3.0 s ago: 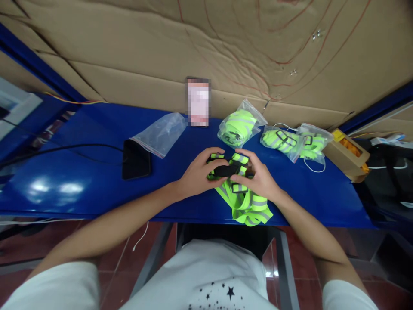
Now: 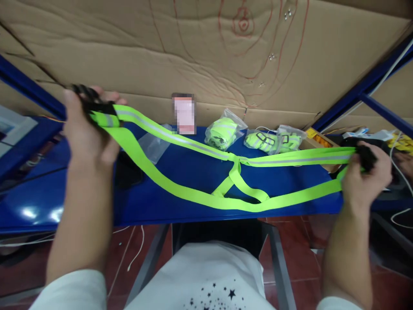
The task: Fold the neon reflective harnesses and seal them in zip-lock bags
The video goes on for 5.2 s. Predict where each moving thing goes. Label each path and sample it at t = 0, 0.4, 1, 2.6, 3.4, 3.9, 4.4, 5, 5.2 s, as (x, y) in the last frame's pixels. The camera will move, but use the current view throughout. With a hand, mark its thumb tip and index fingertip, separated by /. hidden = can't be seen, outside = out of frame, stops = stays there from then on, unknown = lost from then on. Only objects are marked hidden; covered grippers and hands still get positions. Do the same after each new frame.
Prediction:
neon reflective harness: (234, 172) (232, 177) (229, 179) (220, 179) (197, 203) (222, 254) (219, 201) (219, 179) (218, 184)
left hand: (69, 83)/(114, 98) (222, 167)/(223, 148) (221, 174)/(222, 154) (220, 183)/(222, 139) (172, 216)/(205, 148) unknown
right hand: (347, 151)/(341, 137) (243, 157)/(228, 149) (237, 162)/(220, 157) (233, 162)/(227, 142) (253, 229)/(220, 216) outside (249, 197)/(234, 205) (227, 160)/(220, 158) (224, 159)/(215, 157)

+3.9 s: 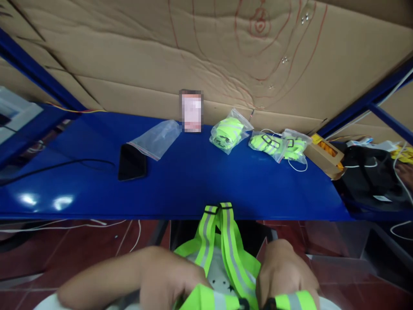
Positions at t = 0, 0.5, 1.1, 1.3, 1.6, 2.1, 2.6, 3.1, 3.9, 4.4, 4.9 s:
neon reflective harness: (225, 254) (226, 201) (224, 179) (222, 183) (217, 184) (223, 187) (219, 189) (218, 192) (217, 197) (217, 198) (212, 197)
right hand: outside (256, 198)/(239, 206) (232, 160)/(225, 157) (229, 159)/(219, 156) (227, 169)/(228, 139) (229, 167)/(229, 157) (233, 162)/(223, 159) (233, 162)/(227, 148) (232, 160)/(226, 155) (232, 158)/(229, 145) (224, 169)/(222, 172)

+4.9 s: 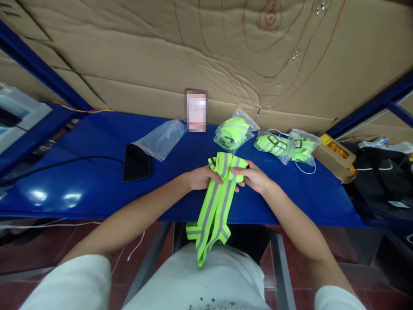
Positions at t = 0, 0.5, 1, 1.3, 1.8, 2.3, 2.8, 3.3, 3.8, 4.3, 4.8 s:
neon reflective harness: (217, 200) (223, 189) (219, 191) (222, 187) (226, 179) (224, 176) (224, 176) (225, 174) (222, 177) (230, 168) (231, 176)
left hand: (224, 183)/(242, 175) (230, 159)/(243, 176) (232, 164)/(242, 176) (234, 166)/(238, 172) (222, 156)/(236, 164) (224, 168)/(233, 158) (226, 175)/(234, 152) (228, 169)/(232, 151) (228, 166)/(235, 148) (230, 164)/(237, 159) (231, 173)/(238, 168)
right hand: (230, 171)/(228, 174) (244, 165)/(226, 157) (238, 175)/(228, 162) (238, 158)/(233, 147) (235, 165)/(231, 154) (234, 162)/(232, 146) (227, 171)/(233, 146) (227, 170)/(225, 153) (226, 170)/(226, 157) (228, 167)/(237, 151) (231, 175)/(228, 160)

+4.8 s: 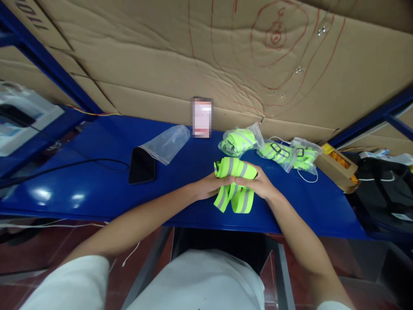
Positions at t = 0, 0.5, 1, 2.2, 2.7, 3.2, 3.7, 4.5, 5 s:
neon reflective harness: (235, 183) (236, 178) (233, 180) (228, 163) (230, 165) (232, 167) (237, 166) (245, 159) (255, 158)
clear zip-lock bag: (166, 144) (166, 144) (166, 144) (166, 144) (166, 144) (166, 144) (171, 141) (215, 191) (211, 176)
left hand: (235, 179)/(242, 174) (242, 193)/(247, 181) (243, 191)/(244, 183) (232, 168)/(235, 160) (234, 174)/(237, 161) (235, 180)/(235, 159) (182, 156)/(183, 149) (225, 209)/(236, 184) (231, 195)/(238, 165)
right hand: (235, 181)/(231, 166) (240, 168)/(236, 163) (234, 177)/(231, 164) (235, 177)/(226, 163) (241, 170)/(235, 151) (234, 177)/(231, 155) (237, 166)/(235, 159) (247, 158)/(244, 151) (257, 158)/(252, 153)

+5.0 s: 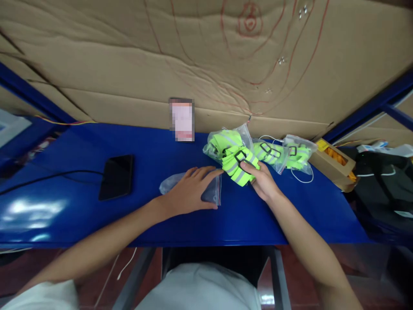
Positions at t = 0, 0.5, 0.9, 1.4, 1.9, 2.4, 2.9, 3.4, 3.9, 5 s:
neon reflective harness: (240, 164) (232, 184) (230, 188) (231, 191) (230, 187) (233, 184) (230, 180) (208, 201) (203, 210) (206, 198)
clear zip-lock bag: (194, 187) (187, 185) (188, 189) (188, 200) (191, 195) (202, 190) (203, 191) (212, 203) (205, 210) (203, 187)
left hand: (217, 206)/(223, 172) (219, 200)/(219, 164) (224, 209)/(229, 171) (229, 211)/(235, 167) (226, 200)/(233, 161) (231, 201)/(239, 162) (238, 193)/(237, 151) (236, 197)/(234, 145) (216, 190)/(225, 164) (209, 165)/(214, 172)
right hand: (242, 165)/(238, 158) (230, 184)/(225, 174) (231, 177)/(231, 174) (230, 181)/(228, 177) (230, 189)/(224, 175) (233, 176)/(237, 169) (240, 173)/(230, 166) (230, 181)/(223, 172) (225, 188)/(218, 175) (234, 177)/(236, 182)

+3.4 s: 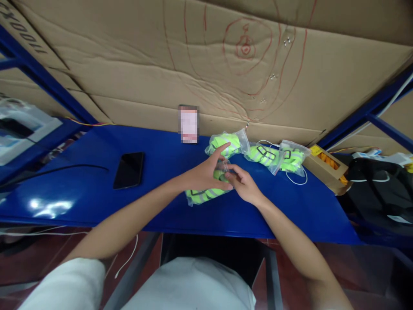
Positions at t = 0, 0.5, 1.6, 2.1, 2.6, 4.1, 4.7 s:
neon reflective harness: (206, 191) (202, 200) (205, 191) (204, 191) (194, 190) (201, 191) (202, 194)
clear zip-lock bag: (208, 186) (204, 195) (205, 187) (204, 187) (196, 186) (202, 186) (203, 190)
left hand: (230, 189)/(231, 144) (214, 182)/(223, 162) (209, 162)/(214, 169) (206, 160)/(212, 169) (206, 159)/(209, 170) (205, 159)/(215, 164) (210, 163)/(219, 168)
right hand: (226, 175)/(221, 168) (221, 181)/(216, 170) (231, 174)/(233, 179) (231, 172)/(232, 175) (230, 181)/(229, 182) stops

